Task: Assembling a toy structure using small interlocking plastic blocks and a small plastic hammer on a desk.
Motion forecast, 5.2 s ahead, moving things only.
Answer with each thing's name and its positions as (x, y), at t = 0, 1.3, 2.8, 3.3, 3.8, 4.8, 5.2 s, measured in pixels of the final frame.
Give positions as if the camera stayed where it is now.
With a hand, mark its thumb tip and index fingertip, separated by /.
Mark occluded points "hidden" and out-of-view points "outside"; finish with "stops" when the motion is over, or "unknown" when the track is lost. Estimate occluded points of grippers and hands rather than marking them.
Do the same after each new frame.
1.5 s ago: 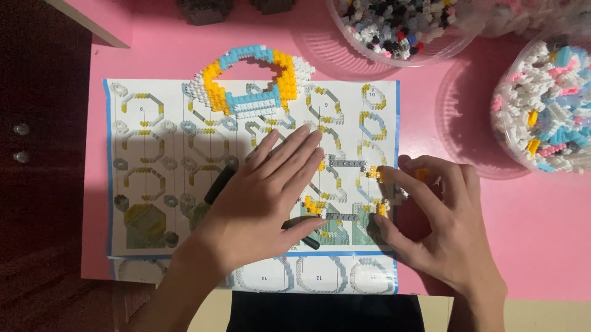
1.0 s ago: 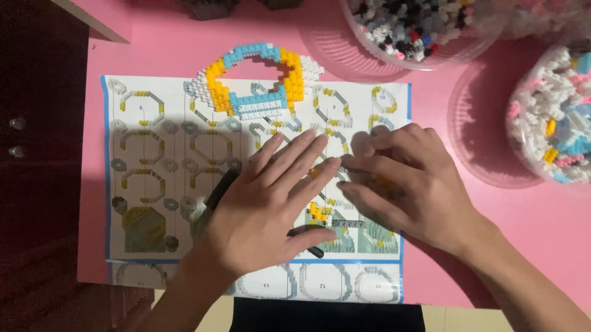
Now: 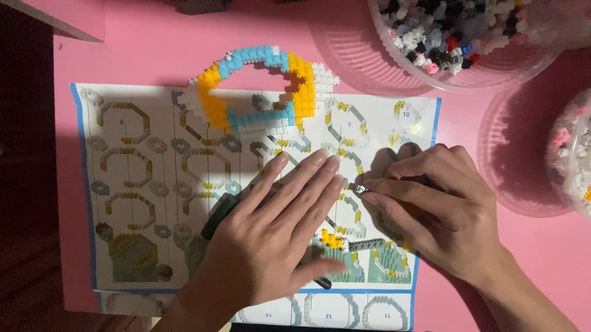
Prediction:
grey, yellow and white block frame: (356, 219) (354, 222) (353, 224) (354, 226) (351, 231) (372, 236) (383, 234)
left hand: (356, 272)/(341, 174) (338, 223)/(344, 182) (338, 225)/(344, 185) (340, 223)/(345, 186) (341, 227)/(345, 185) (363, 275)/(324, 220) (380, 272)/(374, 191)
right hand: (371, 202)/(373, 190) (375, 202)/(367, 186) (367, 204)/(364, 184) (357, 198)/(359, 191) (366, 225)/(354, 191) (455, 227)/(474, 206) (453, 229)/(469, 202)

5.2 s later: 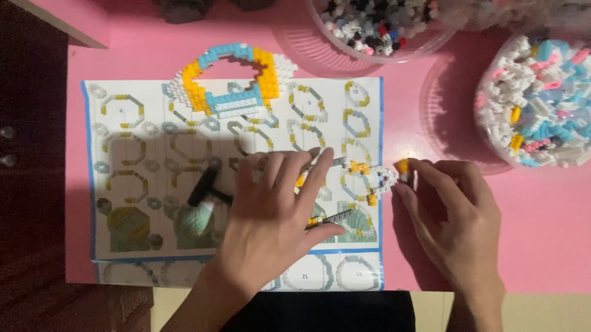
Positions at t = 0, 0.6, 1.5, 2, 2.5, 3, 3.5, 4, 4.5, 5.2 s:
small yellow and white block piece: (403, 168) (375, 230) (368, 228) (366, 231) (364, 221) (367, 219) (361, 214) (360, 214) (361, 214) hidden
left hand: (345, 231)/(325, 150) (340, 237)/(330, 161) (337, 233)/(324, 168) (328, 248)/(325, 170) (335, 220)/(331, 209) (329, 211)/(328, 211) (327, 208)/(330, 205) (331, 212)/(334, 201) stops
right hand: (402, 186)/(413, 161) (393, 236)/(386, 230) (378, 247)/(379, 225) (384, 257)/(362, 233) (361, 243)/(368, 217) (366, 244)/(361, 224) (356, 226)/(354, 213) stops

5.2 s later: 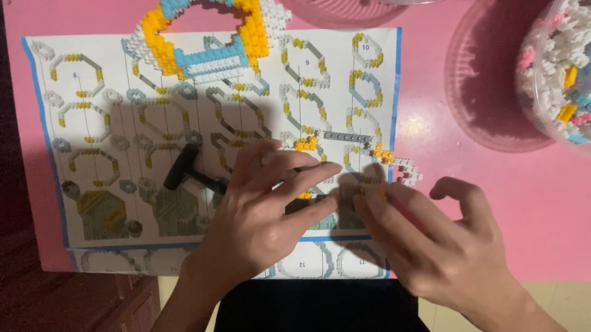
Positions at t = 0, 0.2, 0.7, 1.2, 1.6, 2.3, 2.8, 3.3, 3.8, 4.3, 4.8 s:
left hand: (336, 196)/(338, 185) (332, 195)/(335, 192) (328, 191)/(328, 201) (345, 203)/(339, 191) (376, 193)/(373, 188) (377, 193)/(370, 191) (391, 236)/(369, 176) (359, 223)/(306, 128) (352, 209)/(301, 118) stops
right hand: (365, 215)/(366, 200) (345, 231)/(366, 206) (383, 252)/(378, 222) (417, 199)/(430, 172) (400, 198)/(404, 173) (395, 188)/(395, 171) (394, 190)/(394, 171) (395, 190)/(393, 175) (394, 192)/(394, 175) stops

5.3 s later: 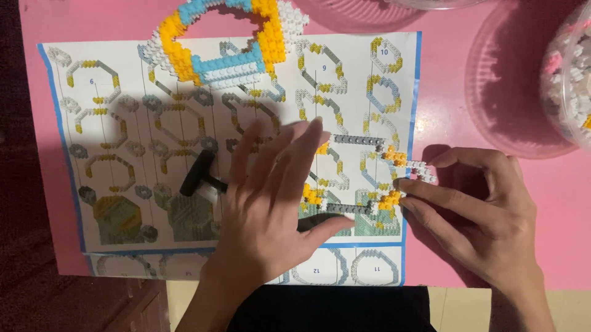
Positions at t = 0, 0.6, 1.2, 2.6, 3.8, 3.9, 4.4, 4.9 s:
grey, yellow and white block frame: (353, 174) (352, 173) (351, 172) (342, 173) (334, 183) (334, 183) (335, 181) (339, 182)
small yellow and white block piece: (387, 202) (391, 201) (391, 200) (380, 200) (370, 209) stops
small black plastic hammer: (220, 185) (220, 185) (220, 185) (220, 185) (234, 220) (235, 230) (386, 195) (367, 180)
left hand: (360, 221)/(318, 130) (377, 210)/(386, 202) (377, 209)/(387, 200) (368, 229)/(371, 217) outside outside (304, 236)/(256, 159) (311, 227)/(269, 158)
right hand: (405, 201)/(404, 184) (407, 203)/(402, 183) (406, 202)/(403, 186) (389, 211)/(433, 137) (277, 245)/(301, 241) (287, 256)/(310, 256) (438, 247)/(430, 236) (422, 229)/(418, 219)

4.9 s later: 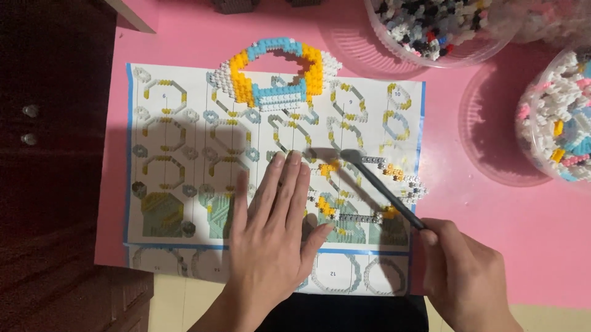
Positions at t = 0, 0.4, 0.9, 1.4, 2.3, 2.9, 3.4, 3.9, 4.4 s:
small black plastic hammer: (383, 189) (393, 188) (378, 193) (378, 208) (354, 209) (351, 224) (363, 236) (386, 258) (421, 263)
left hand: (337, 224)/(306, 163) (336, 222)/(305, 162) (330, 221)/(307, 165) (323, 215)/(300, 173) (324, 218)/(290, 172) (324, 219)/(289, 169) (320, 217)/(306, 175) (312, 216)/(305, 175) (337, 212)/(304, 172)
right hand: (428, 236)/(423, 230) (436, 237)/(428, 232) (424, 240)/(416, 233) (428, 254)/(422, 247) (404, 250)/(398, 242) (402, 261)/(392, 253) (413, 273)/(403, 265) (435, 289)/(428, 286) (473, 301)/(454, 295)

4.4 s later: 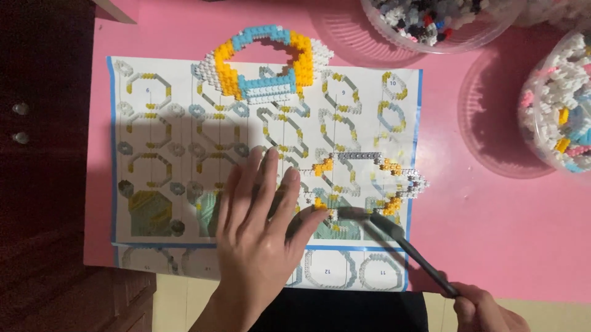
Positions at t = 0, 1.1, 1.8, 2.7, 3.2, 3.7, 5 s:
grey, yellow and white block frame: (356, 185) (360, 184) (358, 184) (357, 185) (355, 187) (354, 213) (391, 229)
small yellow and white block piece: (390, 207) (394, 205) (393, 206) (391, 207) (390, 209) hidden (431, 262)
small black plastic hammer: (420, 259) (449, 245) (471, 225) (424, 191) (470, 231) (302, 197) (196, 205)
left hand: (331, 209)/(295, 169) (329, 205)/(300, 170) (330, 206)/(300, 170) (329, 209)/(297, 170) (327, 207)/(299, 170) (337, 250)/(339, 203) (372, 291)/(400, 260)
right hand: (474, 297)/(454, 290) (492, 293)/(470, 285) (516, 273)/(494, 269) (475, 235)/(463, 229) (511, 274)/(494, 271) (350, 237)/(365, 206) (412, 301)/(477, 194)

